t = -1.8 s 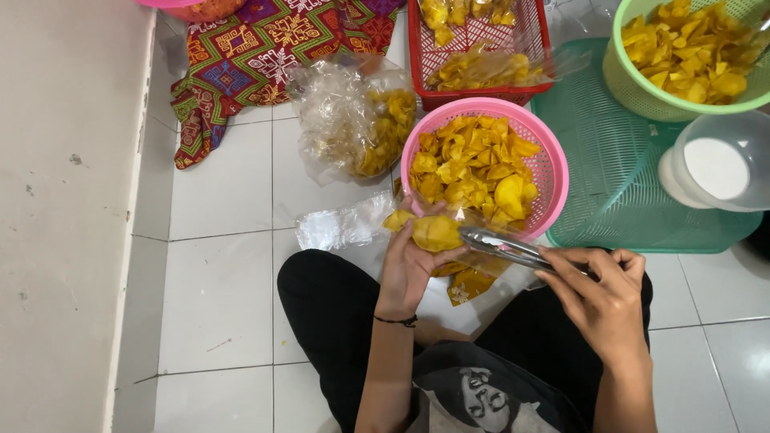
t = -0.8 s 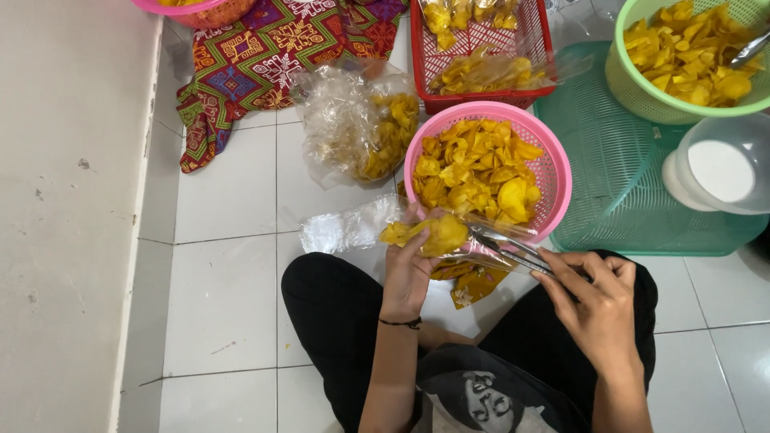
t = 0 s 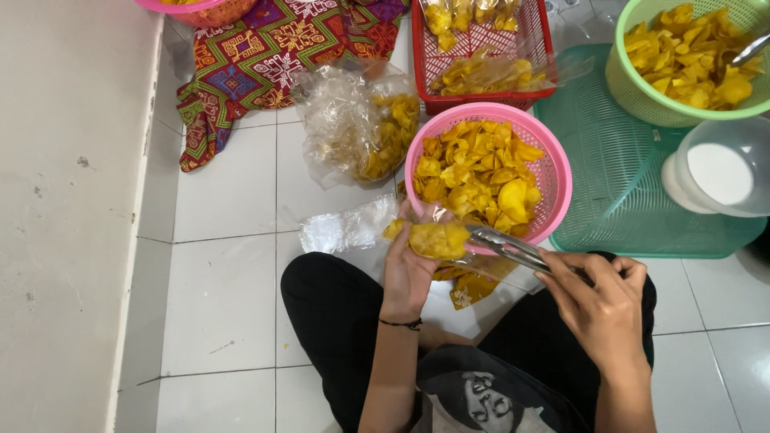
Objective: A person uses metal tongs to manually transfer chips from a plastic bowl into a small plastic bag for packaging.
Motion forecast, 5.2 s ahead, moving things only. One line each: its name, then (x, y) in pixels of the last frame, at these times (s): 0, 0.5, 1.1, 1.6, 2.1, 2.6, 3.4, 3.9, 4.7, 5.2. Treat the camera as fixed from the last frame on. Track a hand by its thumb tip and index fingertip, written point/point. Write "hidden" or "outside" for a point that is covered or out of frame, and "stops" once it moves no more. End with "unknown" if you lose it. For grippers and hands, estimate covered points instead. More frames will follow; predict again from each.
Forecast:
metal tongs: (525, 254) (523, 256) (541, 247) (566, 243) (566, 233) (572, 227) (629, 276) (632, 286) (575, 270) (560, 268)
small clear plastic bag of chips: (448, 242) (446, 244) (440, 235) (438, 230) (440, 230) (437, 231) (436, 235) (438, 237) (457, 247) (461, 251)
large yellow chip: (513, 197) (513, 197) (513, 197) (513, 197) (513, 197) (517, 182) (531, 221) (523, 248) (480, 249) (462, 250)
left hand: (406, 225)/(412, 197) (406, 229)/(409, 200) (410, 231)/(419, 212) (397, 233)/(387, 206) (395, 231)/(388, 206) (393, 233)/(386, 209) (391, 236)/(387, 215) (391, 232)/(395, 211) (406, 228)/(416, 200) (412, 229)/(416, 196)
right hand: (546, 274)/(546, 252) (549, 280)/(546, 253) (564, 274)/(571, 250) (576, 265)/(586, 243) (575, 248)/(581, 231) (584, 244)/(592, 226) (657, 309)/(673, 281) (677, 322)/(674, 291) (601, 305)/(603, 271) (587, 296)/(586, 271)

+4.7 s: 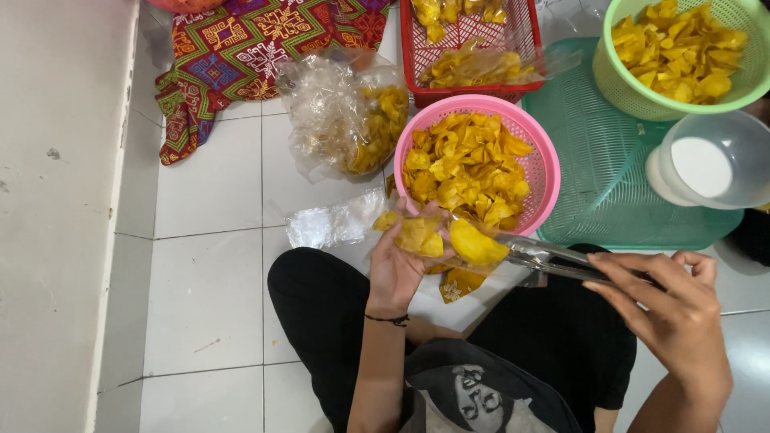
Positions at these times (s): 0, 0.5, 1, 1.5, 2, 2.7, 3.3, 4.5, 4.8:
metal tongs: (568, 263) (553, 262) (534, 261) (534, 262) (528, 260) (525, 260) (506, 258) (540, 242) (572, 226)
small clear plastic bag of chips: (450, 242) (455, 245) (450, 243) (448, 244) (443, 242) (446, 244) (442, 234) (432, 225) (418, 220)
large yellow chip: (476, 244) (459, 245) (445, 240) (443, 243) (442, 242) (443, 245) (434, 234) hidden hidden
left hand: (398, 223)/(409, 193) (405, 224)/(408, 190) (408, 223)/(409, 190) (405, 224)/(408, 196) (392, 218)/(392, 188) (401, 219)/(417, 197) (408, 220)/(412, 192) (386, 217)/(386, 191) (364, 219)/(365, 201)
right hand: (593, 298)/(596, 265) (579, 290)/(579, 265) (555, 283)/(556, 259) (558, 278)/(561, 262) (552, 280)/(553, 261) (550, 276)/(546, 260) (526, 278)/(527, 259) (561, 268)/(568, 250) (590, 245)/(598, 225)

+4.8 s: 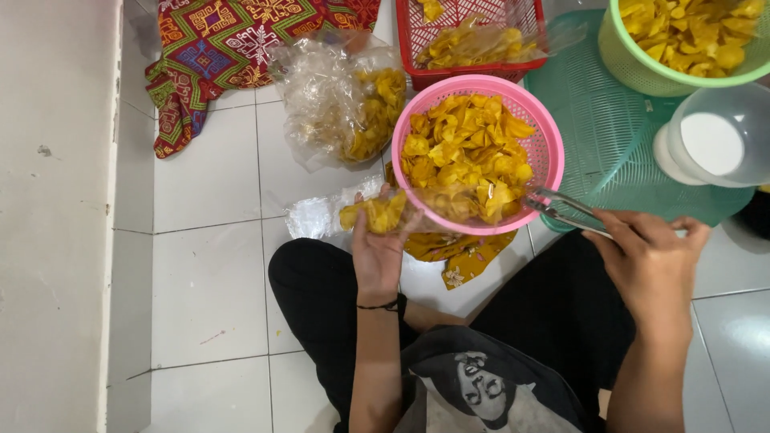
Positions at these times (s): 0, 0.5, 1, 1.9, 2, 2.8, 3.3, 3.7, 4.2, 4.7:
metal tongs: (573, 213) (562, 199) (557, 191) (555, 192) (561, 193) (573, 234) (522, 235) (522, 237) (506, 238) (539, 242)
small clear plastic bag of chips: (416, 210) (421, 211) (421, 213) (420, 211) (417, 211) (420, 210) (431, 213) stops
small yellow chip: hidden hidden (493, 196) (491, 196) (494, 194) (482, 208) (440, 204) (440, 204) (432, 210) hidden
left hand: (361, 211)/(362, 193) (368, 211)/(370, 190) (369, 211)/(372, 191) (365, 211)/(367, 190) (364, 211)/(363, 190) (367, 211)/(364, 185) (384, 210)/(393, 183) (392, 210)/(402, 181) (400, 210)/(419, 184) (378, 209)/(395, 180)
right hand: (592, 233)/(600, 212) (577, 213)/(572, 188) (571, 203)/(570, 184) (566, 204)/(570, 188) (575, 205)/(578, 188) (603, 259)/(608, 237) (538, 256)/(547, 239) (533, 263)/(544, 240) (525, 264)/(535, 243) (559, 270)/(569, 248)

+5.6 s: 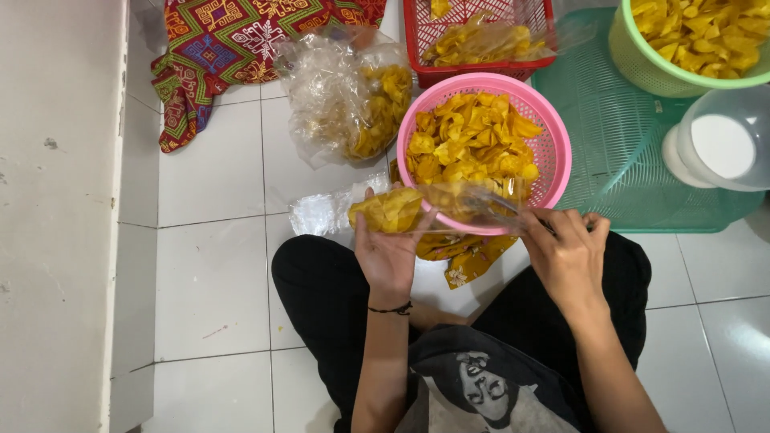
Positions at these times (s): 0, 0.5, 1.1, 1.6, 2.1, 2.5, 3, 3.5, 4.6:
metal tongs: (511, 214) (507, 214) (539, 195) (558, 206) (550, 200) (559, 196) (640, 221) (583, 238) (560, 247)
small clear plastic bag of chips: (423, 208) (423, 208) (419, 208) (418, 210) (418, 210) (420, 211) (420, 210) (420, 210) (444, 220)
half-round yellow chip: hidden hidden (489, 168) (489, 168) (489, 168) (493, 161) (547, 167) (487, 203) (463, 225)
left hand: (357, 209)/(367, 188) (358, 208)/(369, 186) (355, 213)/(368, 187) (353, 215)/(365, 188) (354, 215)/(366, 190) (355, 215)/(367, 190) (356, 217)/(366, 193) (357, 215)/(367, 187) (381, 213)/(393, 181)
right hand: (521, 224)/(518, 216) (511, 230)/(520, 212) (557, 211)/(562, 191) (572, 225)/(580, 200) (564, 217)/(570, 194) (573, 212)/(582, 195) (656, 253)/(690, 232) (602, 270)/(622, 245) (587, 278)/(599, 251)

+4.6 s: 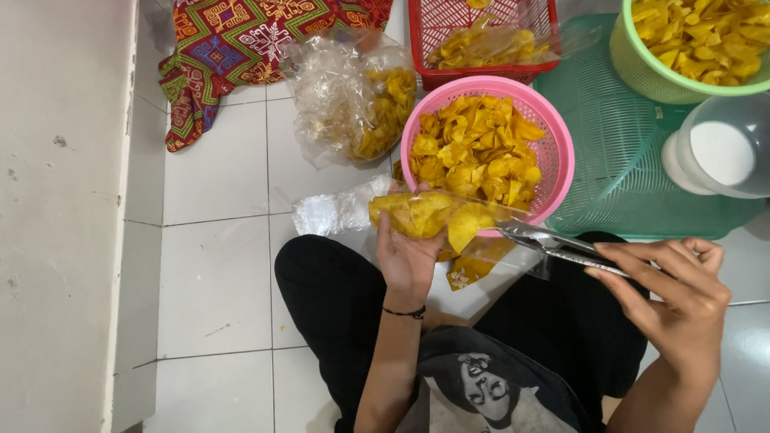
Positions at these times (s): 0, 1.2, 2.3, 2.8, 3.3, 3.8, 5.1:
metal tongs: (563, 248) (613, 211) (539, 230) (564, 221) (545, 226) (575, 226) (590, 254)
small clear plastic bag of chips: (448, 220) (434, 205) (431, 205) (432, 204) (432, 204) (431, 204) (446, 212)
half-round yellow chip: (467, 225) (424, 208) (421, 209) (422, 208) (422, 209) (421, 209) (437, 215)
round yellow chip: hidden hidden hidden (518, 189) (511, 191) (522, 179) (506, 217)
left hand: (385, 212)/(397, 181) (374, 212)/(377, 186) (368, 212)/(375, 187) (368, 212)/(377, 186) (369, 212)/(378, 185) (368, 212)/(376, 187) (380, 209)/(396, 179)
right hand: (591, 279)/(603, 252) (621, 240)/(651, 222) (546, 242)/(556, 226) (579, 241)/(588, 217) (552, 243)/(564, 219) (589, 250)/(603, 229) (620, 281)/(636, 250)

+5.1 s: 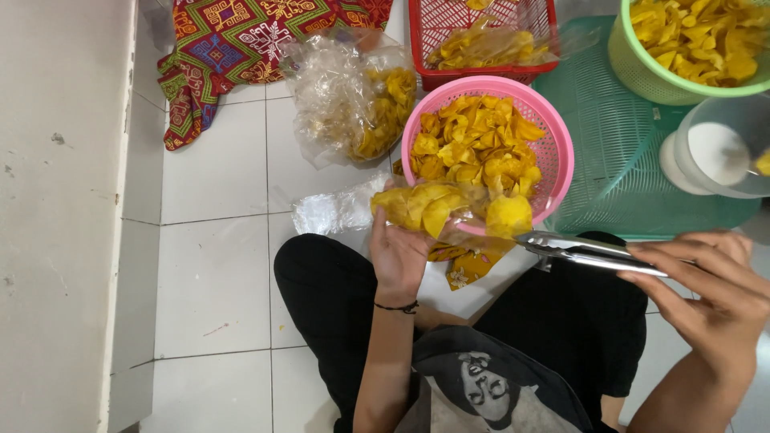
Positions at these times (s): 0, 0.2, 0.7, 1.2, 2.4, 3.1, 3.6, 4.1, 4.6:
metal tongs: (592, 253) (572, 250) (569, 248) (552, 243) (553, 210) (556, 208) (581, 208) (636, 246) (617, 265)
round yellow chip: (508, 215) (493, 216) (488, 218) (465, 219) (437, 204) hidden hidden hidden hidden
long yellow chip: hidden hidden hidden hidden hidden (509, 167) (512, 161) (536, 195) (511, 229)
left hand: (381, 207)/(397, 178) (388, 207)/(419, 182) (388, 207)/(405, 177) (394, 210)/(424, 182) (366, 212)/(380, 184) (367, 212)/(381, 184) (368, 213)/(381, 184) (368, 213)/(383, 189) (376, 212)/(393, 184)
right hand: (621, 280)/(638, 249) (603, 278)/(615, 248) (599, 279)/(611, 248) (573, 271)/(581, 242) (561, 228)/(568, 204) (573, 224)/(577, 208) (594, 233)/(613, 216) (670, 278)/(696, 256) (667, 298)/(664, 279)

